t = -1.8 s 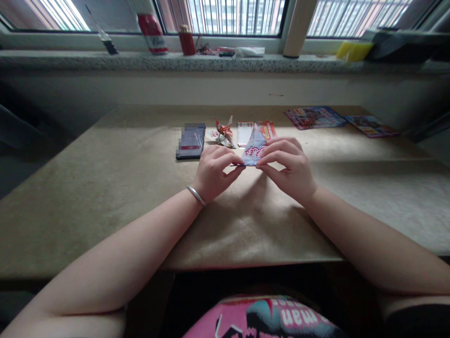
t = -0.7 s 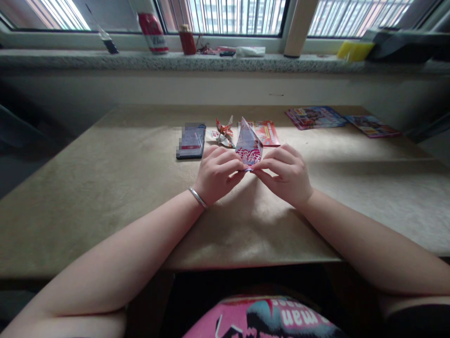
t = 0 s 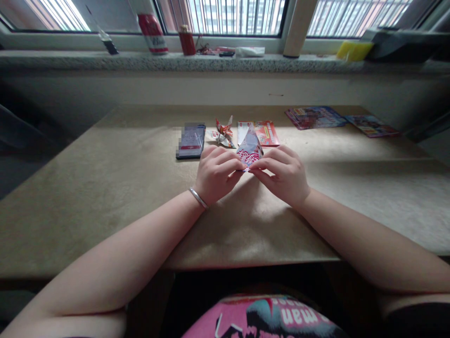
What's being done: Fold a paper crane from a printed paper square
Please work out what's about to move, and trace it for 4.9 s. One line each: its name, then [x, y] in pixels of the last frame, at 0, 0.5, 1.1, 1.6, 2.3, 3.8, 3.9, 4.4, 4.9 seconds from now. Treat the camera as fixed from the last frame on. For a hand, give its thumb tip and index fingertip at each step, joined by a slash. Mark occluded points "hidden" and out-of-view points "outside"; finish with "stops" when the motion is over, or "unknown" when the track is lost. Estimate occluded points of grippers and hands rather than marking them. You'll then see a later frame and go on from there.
partly folded colorful printed paper: [250, 153] [249, 151] [249, 151] [251, 156] [252, 147] [248, 157] [246, 157] [246, 160] [245, 162]
left hand: [248, 168]/[244, 171] [246, 167]/[242, 170] [245, 166]/[241, 170] [242, 161]/[236, 165] [242, 162]/[242, 163] [241, 177]/[244, 173] [242, 181]/[246, 171] [248, 192]/[247, 177] [244, 184]/[249, 177]
right hand: [252, 171]/[252, 170] [254, 167]/[254, 167] [259, 163]/[257, 167] [269, 157]/[263, 156] [260, 163]/[259, 165] [263, 170]/[263, 170] [264, 170]/[262, 170] [258, 172]/[259, 172] [254, 164]/[259, 153]

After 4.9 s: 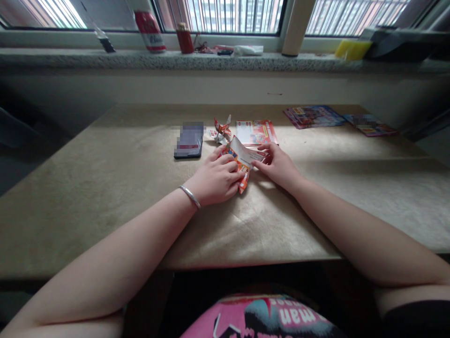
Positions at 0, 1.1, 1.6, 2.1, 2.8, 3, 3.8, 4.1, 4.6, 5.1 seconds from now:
partly folded colorful printed paper: [243, 161] [241, 163] [241, 159] [243, 169] [244, 171] [244, 171] [243, 170] [247, 168] stops
left hand: [242, 183]/[247, 176] [232, 187]/[247, 190] [241, 182]/[246, 186] [247, 190]/[250, 145] [247, 192]/[253, 147] [247, 192]/[253, 147] [245, 194]/[247, 154] [245, 189]/[249, 174] [248, 190]/[250, 177] [247, 185]/[246, 169]
right hand: [252, 163]/[257, 152] [249, 161]/[256, 149] [251, 162]/[258, 155] [251, 160]/[257, 159] [249, 167]/[254, 164] [248, 166]/[257, 165] [248, 164]/[255, 163] [250, 161]/[256, 161] [251, 162]/[257, 163] [252, 165]/[257, 166]

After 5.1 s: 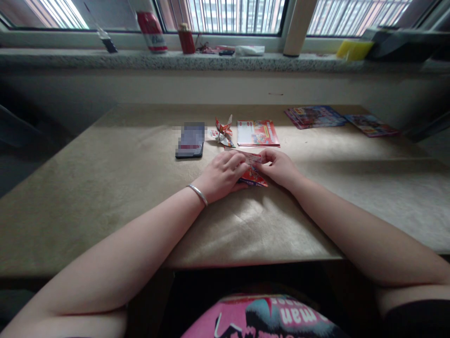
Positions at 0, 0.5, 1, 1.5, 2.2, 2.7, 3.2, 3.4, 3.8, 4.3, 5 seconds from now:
partly folded colorful printed paper: [251, 169] [246, 169] [244, 169] [243, 169] [241, 166] [242, 164] [241, 161] [242, 163] [238, 171] [240, 170] [243, 167]
left hand: [249, 185]/[247, 169] [244, 179]/[250, 143] [246, 181]/[250, 151] [247, 179]/[248, 156] [244, 175]/[245, 147] [247, 169]/[247, 157] [248, 165]/[241, 157] [241, 157]/[245, 156] [243, 159]/[245, 156] [247, 163]/[251, 158] [246, 162]/[246, 159]
right hand: [253, 165]/[258, 166] [254, 162]/[255, 163] [259, 170]/[248, 164] [250, 173]/[246, 162] [249, 169]/[243, 162] [246, 169]/[244, 161] [248, 164]/[248, 163] [252, 162]/[249, 161] [250, 166]/[250, 169] [250, 167]/[254, 170] [251, 164]/[251, 164]

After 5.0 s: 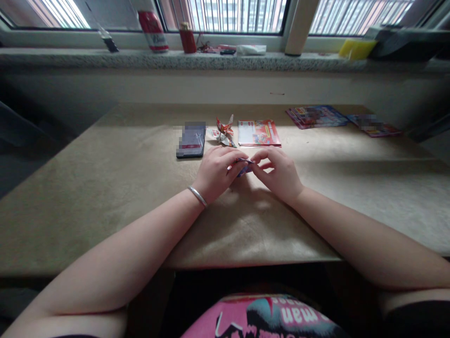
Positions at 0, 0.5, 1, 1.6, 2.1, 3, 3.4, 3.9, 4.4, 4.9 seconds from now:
partly folded colorful printed paper: [244, 167] [243, 166] [243, 166] [243, 164] [247, 156] [248, 149] [248, 148] stops
left hand: [248, 163]/[248, 159] [246, 161]/[247, 161] [244, 161]/[244, 160] [244, 164]/[240, 164] [242, 168]/[240, 168] [244, 165]/[242, 168] [244, 165]/[241, 169] [243, 164]/[240, 168] stops
right hand: [252, 164]/[252, 164] [249, 167]/[249, 163] [253, 166]/[254, 164] [254, 167]/[253, 165] [253, 173]/[252, 172] [254, 168]/[253, 168] [255, 166]/[254, 166] [258, 162]/[256, 162] [259, 160]/[256, 160] [260, 159]/[257, 159]

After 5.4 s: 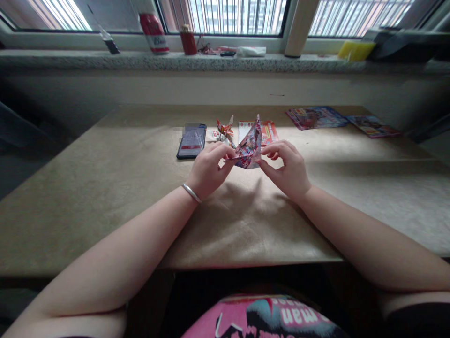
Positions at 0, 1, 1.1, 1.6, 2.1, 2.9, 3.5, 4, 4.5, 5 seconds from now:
partly folded colorful printed paper: [248, 147] [248, 143] [247, 143] [247, 144] [247, 152] [250, 164] [242, 167] [240, 166] [240, 166] [247, 170]
left hand: [235, 159]/[234, 160] [238, 162]/[237, 164] [240, 162]/[239, 164] [233, 157]/[236, 158] [240, 169]/[242, 171] [247, 195]/[249, 187] [242, 187]/[241, 188] [242, 190]/[236, 192] unknown
right hand: [260, 160]/[261, 156] [256, 162]/[254, 162] [257, 161]/[256, 162] [259, 161]/[258, 161] [264, 149]/[274, 142] [267, 162]/[268, 155] [257, 169]/[253, 169] [253, 171]/[251, 172] [249, 166]/[252, 162] [254, 161]/[263, 152]

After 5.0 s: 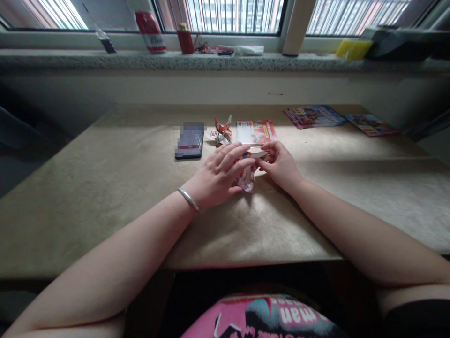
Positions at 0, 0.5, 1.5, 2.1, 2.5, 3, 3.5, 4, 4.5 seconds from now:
left hand: [245, 188]/[253, 163] [244, 189]/[248, 151] [241, 177]/[248, 146] [244, 187]/[247, 142] [247, 186]/[248, 162] [250, 188]/[250, 167] [249, 191]/[249, 179] [252, 187]/[253, 180] [243, 183]/[250, 150]
right hand: [253, 160]/[262, 152] [253, 159]/[259, 166] [251, 165]/[263, 170] [249, 171]/[259, 173] [251, 164]/[263, 167] [254, 165]/[263, 167] [254, 165]/[264, 166] [254, 166]/[262, 167] [253, 168]/[258, 168]

